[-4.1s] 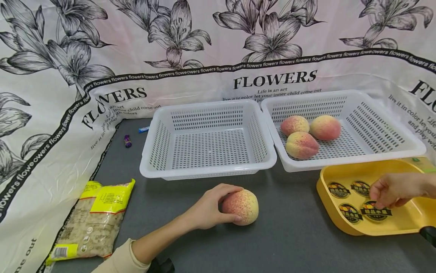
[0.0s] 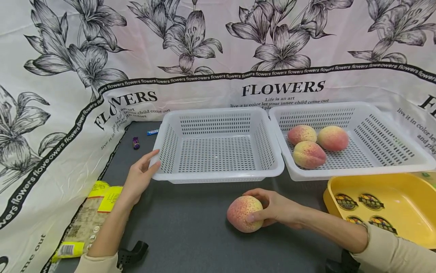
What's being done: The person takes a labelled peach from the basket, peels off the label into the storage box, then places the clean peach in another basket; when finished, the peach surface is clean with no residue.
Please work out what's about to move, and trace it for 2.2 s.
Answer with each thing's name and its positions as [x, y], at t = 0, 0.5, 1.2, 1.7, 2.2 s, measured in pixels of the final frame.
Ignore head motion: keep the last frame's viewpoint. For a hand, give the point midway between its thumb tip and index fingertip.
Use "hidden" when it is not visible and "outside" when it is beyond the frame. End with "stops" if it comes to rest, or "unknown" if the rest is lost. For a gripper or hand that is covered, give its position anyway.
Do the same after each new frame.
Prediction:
pink-yellow peach: [245, 214] [251, 210] [309, 154] [344, 140] hidden
right hand: [250, 204] [256, 200] [316, 145] [349, 133] unknown

